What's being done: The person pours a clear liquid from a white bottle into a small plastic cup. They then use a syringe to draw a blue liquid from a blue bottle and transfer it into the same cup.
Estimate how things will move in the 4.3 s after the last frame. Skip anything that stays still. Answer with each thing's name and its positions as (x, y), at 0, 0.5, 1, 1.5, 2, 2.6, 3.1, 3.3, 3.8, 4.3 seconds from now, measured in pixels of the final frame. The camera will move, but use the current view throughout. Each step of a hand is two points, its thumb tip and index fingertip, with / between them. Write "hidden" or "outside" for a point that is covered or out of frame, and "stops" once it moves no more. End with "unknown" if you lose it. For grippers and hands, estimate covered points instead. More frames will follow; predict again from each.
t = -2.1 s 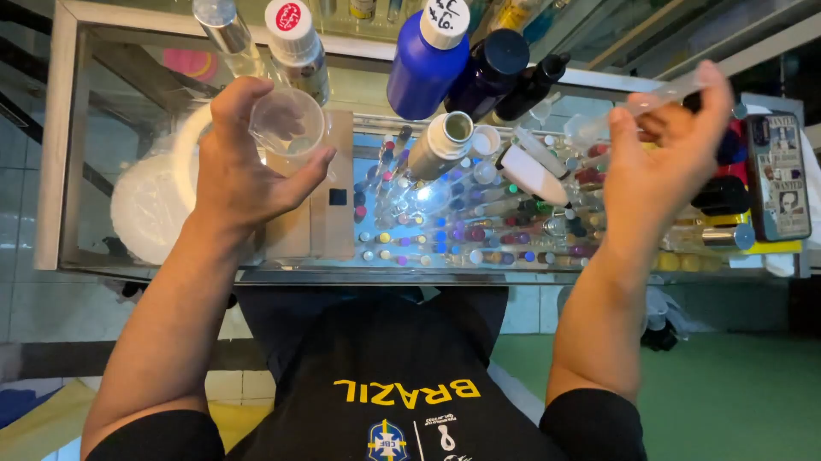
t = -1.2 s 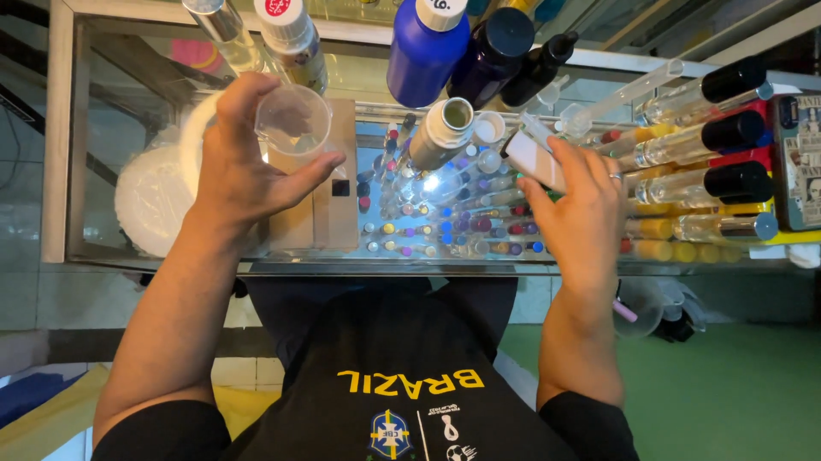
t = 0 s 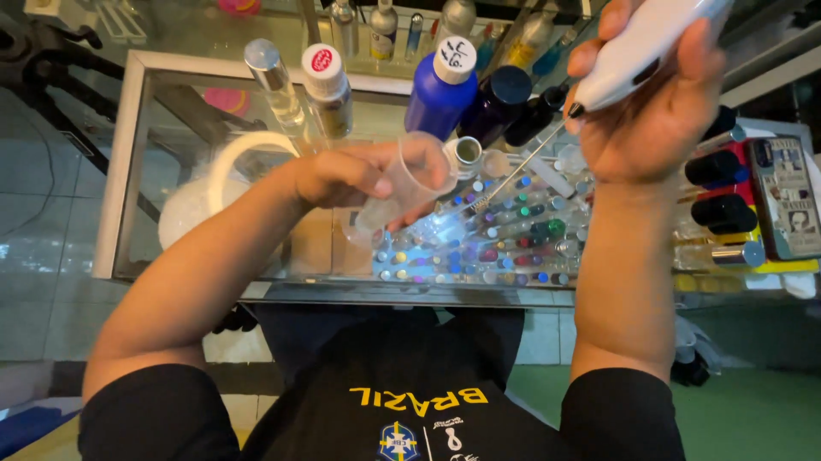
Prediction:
white handheld electric mixer: (641, 51) (633, 63) (613, 79) (582, 96) (547, 110) (533, 116) (520, 120) (521, 118) (561, 107) (525, 117)
left hand: (384, 197)/(433, 185) (401, 196)/(450, 190) (397, 194)/(453, 190) (401, 192)/(436, 199) (400, 186)/(426, 203) (404, 189)/(438, 198) (406, 189)/(434, 200) (404, 189)/(440, 196) (403, 186)/(449, 192) (404, 189)/(444, 197)
right hand: (705, 36)/(642, 4) (625, 85)/outside (598, 105)/(677, 17) (565, 127)/(643, 41) (533, 142)/(606, 66) (521, 151)/(586, 76) (507, 153)/(566, 83) (508, 152)/(567, 83) (547, 137)/(623, 64) (513, 146)/(567, 83)

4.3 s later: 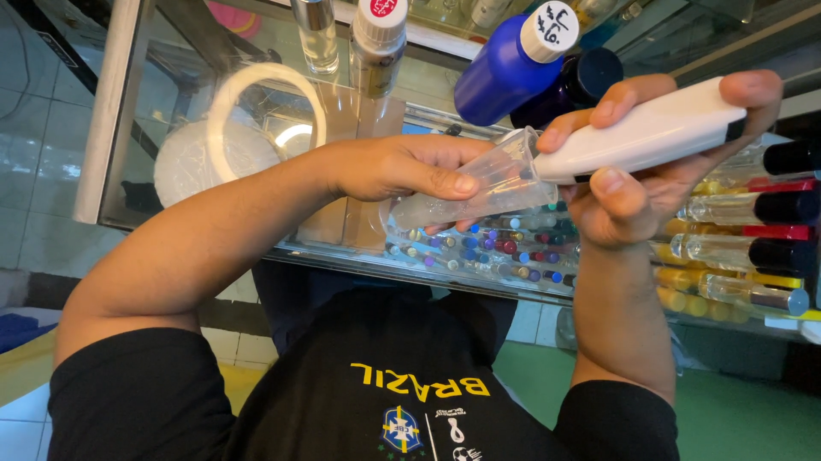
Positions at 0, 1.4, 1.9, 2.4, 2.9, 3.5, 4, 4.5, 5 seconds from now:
white handheld electric mixer: (641, 131) (643, 129) (637, 130) (665, 123) (653, 130) (639, 131) (685, 120) (642, 131) (632, 132)
left hand: (472, 194)/(507, 204) (472, 190)/(495, 204) (471, 190)/(506, 198) (471, 188)/(523, 199) (472, 187)/(518, 201) (472, 186)/(482, 207) (471, 189)/(522, 197) (472, 188)/(511, 200) (473, 189)/(492, 203)
right hand: (606, 158)/(717, 101) (605, 162)/(744, 87) (600, 165)/(742, 88) (626, 149)/(777, 81) (616, 159)/(749, 90) (603, 165)/(716, 103) (622, 158)/(749, 101) (606, 166)/(722, 98) (597, 168)/(712, 101)

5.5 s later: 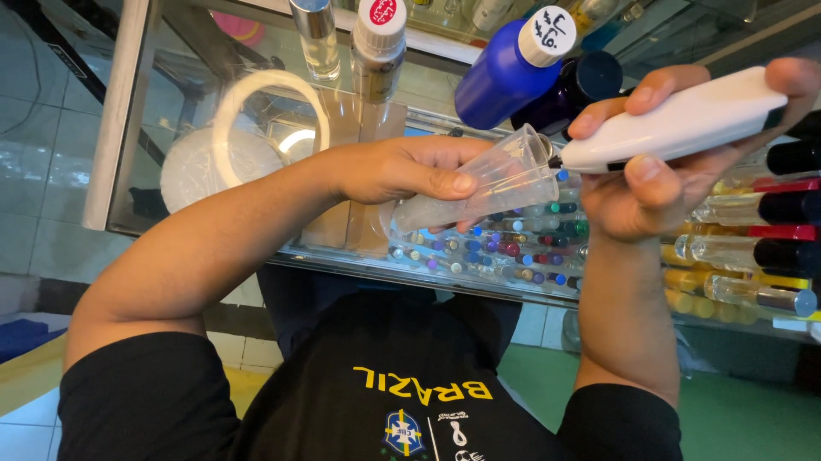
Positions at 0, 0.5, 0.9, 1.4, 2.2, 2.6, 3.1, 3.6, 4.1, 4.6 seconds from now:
white handheld electric mixer: (675, 122) (633, 133) (626, 135) (678, 119) (634, 134) (644, 129) (673, 123) (633, 133) (643, 132) (680, 124)
left hand: (472, 192)/(506, 199) (473, 190)/(512, 201) (471, 187)/(513, 203) (471, 188)/(521, 196) (471, 187)/(515, 196) (469, 190)/(514, 198) (468, 189)/(522, 197) (470, 192)/(488, 210) (469, 193)/(509, 203) (472, 191)/(520, 204)
right hand: (638, 148)/(781, 86) (594, 168)/(709, 103) (590, 168)/(705, 106) (646, 150)/(790, 85) (599, 168)/(712, 103) (610, 157)/(734, 93) (637, 152)/(787, 89) (598, 161)/(713, 100) (609, 157)/(732, 95) (647, 154)/(779, 92)

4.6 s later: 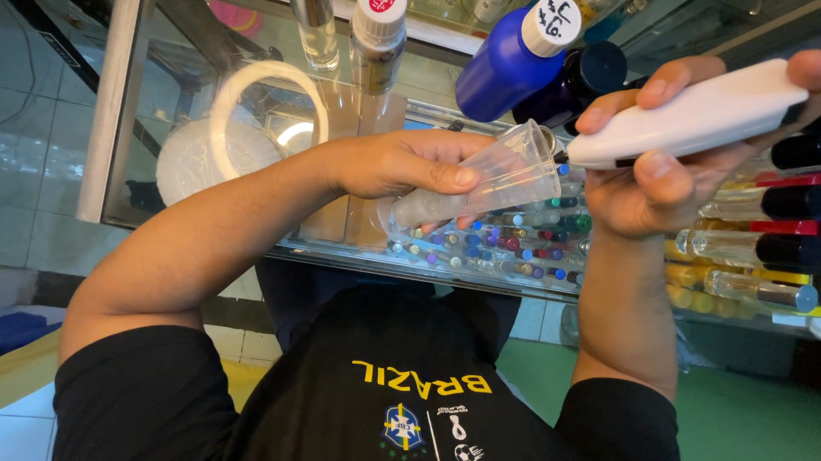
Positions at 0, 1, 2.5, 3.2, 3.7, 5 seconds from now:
white handheld electric mixer: (686, 115) (662, 121) (667, 123) (649, 127) (644, 126) (663, 122)
left hand: (474, 183)/(522, 197) (473, 182)/(520, 197) (471, 181)/(527, 193) (472, 184)/(504, 196) (471, 181)/(510, 196) (470, 184)/(519, 192)
right hand: (652, 146)/(790, 81) (625, 147)/(763, 84) (629, 151)/(770, 87) (612, 159)/(733, 98) (607, 157)/(725, 97) (625, 150)/(767, 85)

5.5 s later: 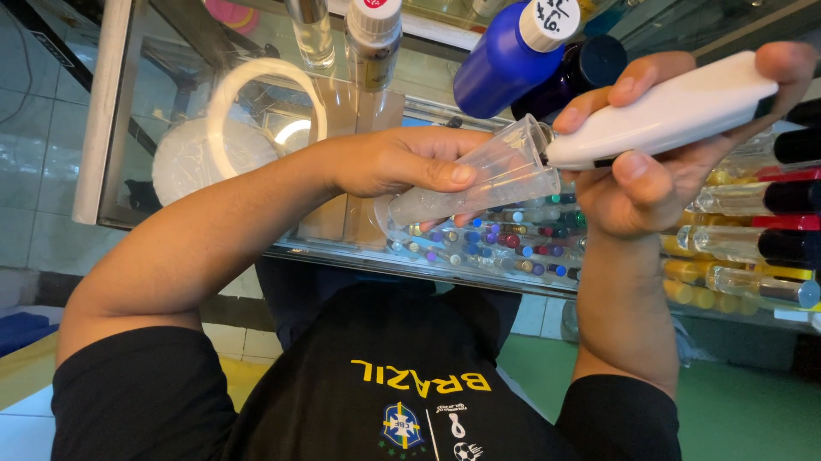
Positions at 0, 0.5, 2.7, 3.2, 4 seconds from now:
clear plastic measuring cup: (484, 174) (484, 175) (456, 227) (466, 219) (474, 214)
white handheld electric mixer: (662, 113) (715, 98) hidden (605, 198) (599, 201)
left hand: (469, 181)/(507, 192) (468, 184)/(523, 191) (416, 265)/(475, 219) (426, 258)/(482, 214) (434, 251)/(488, 211)
right hand: (620, 143)/(752, 72) (674, 138)/(817, 78) unknown

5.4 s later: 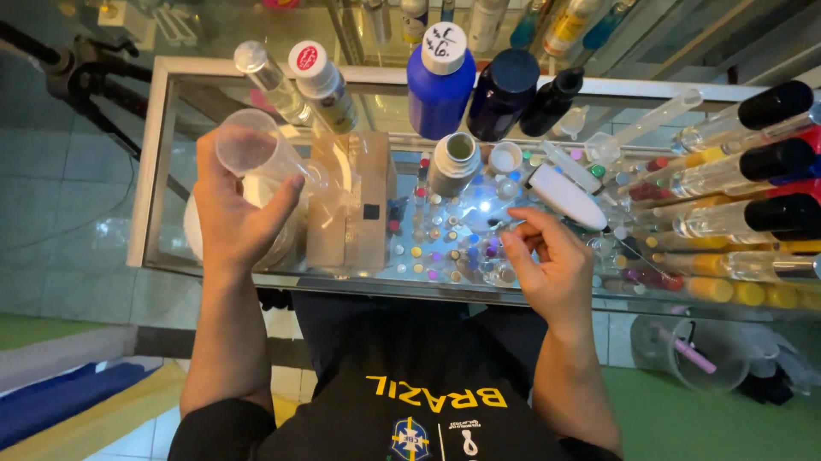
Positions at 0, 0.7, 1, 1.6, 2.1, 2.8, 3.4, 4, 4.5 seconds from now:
small silver aluminium bottle: (454, 164) (454, 164) (454, 164) (453, 161) (452, 227) stops
small translucent bottle plug: hidden hidden hidden (496, 213) (515, 218) (492, 224) (446, 219) (436, 214) (440, 212)
left hand: (304, 176)/(246, 133) (291, 215)/(206, 178) (447, 203)/(412, 150) (471, 180)/(441, 125) (466, 253)/(443, 197) (463, 252)/(443, 203) (458, 254)/(449, 218) (457, 251)/(454, 225) (457, 251)/(456, 225)
right hand: (509, 232)/(511, 214) (508, 218)/(518, 186) (501, 215)/(513, 184) (492, 220)/(502, 199) (506, 224)/(520, 202) (483, 237)/(498, 224) (468, 219)/(471, 185) (461, 204)/(463, 196) (463, 208)/(471, 201)

